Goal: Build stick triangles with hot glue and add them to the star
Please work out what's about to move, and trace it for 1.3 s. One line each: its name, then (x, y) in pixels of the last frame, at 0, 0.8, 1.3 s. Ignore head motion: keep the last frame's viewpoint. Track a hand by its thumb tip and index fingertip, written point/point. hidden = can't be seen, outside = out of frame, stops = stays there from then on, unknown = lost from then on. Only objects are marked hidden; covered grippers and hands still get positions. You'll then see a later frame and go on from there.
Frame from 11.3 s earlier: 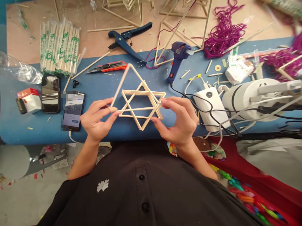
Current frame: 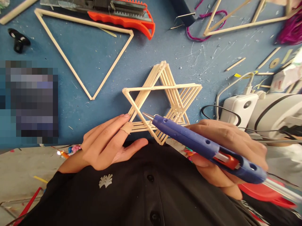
blue hot glue gun: (210, 149) (200, 148) (201, 147)

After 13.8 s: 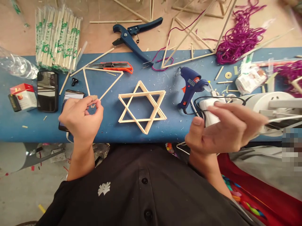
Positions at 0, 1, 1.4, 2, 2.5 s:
wooden stick triangle: (100, 83) (149, 103) (145, 105) stops
left hand: (95, 101)/(97, 97) (130, 128)/(134, 128) unknown
right hand: (192, 119)/(210, 104) (159, 123)/(164, 117) (155, 123)/(162, 117) (155, 121)/(163, 113) (157, 119)/(160, 109)

